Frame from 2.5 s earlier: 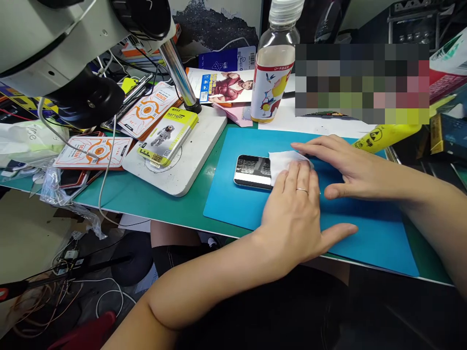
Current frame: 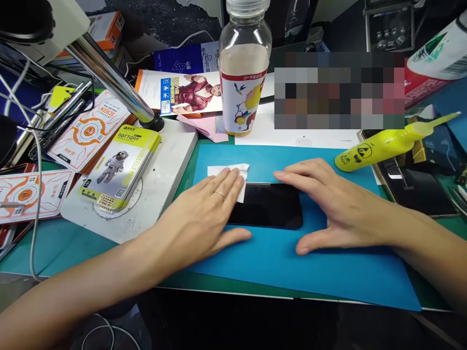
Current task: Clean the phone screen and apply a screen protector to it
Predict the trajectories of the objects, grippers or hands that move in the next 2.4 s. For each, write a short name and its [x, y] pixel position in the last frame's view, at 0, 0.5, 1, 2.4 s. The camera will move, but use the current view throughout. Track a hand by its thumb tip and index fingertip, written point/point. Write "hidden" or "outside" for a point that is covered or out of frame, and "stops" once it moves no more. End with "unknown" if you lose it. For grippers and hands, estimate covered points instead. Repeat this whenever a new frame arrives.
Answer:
white cleaning wipe: [228, 182] [230, 183] [240, 186] [208, 199]
left hand: [256, 237]/[247, 180] [250, 233]/[242, 193] [229, 218]/[251, 212] [218, 248]/[229, 204]
right hand: [293, 249]/[271, 172] [284, 240]/[263, 177] [286, 237]/[260, 178] [287, 240]/[260, 173]

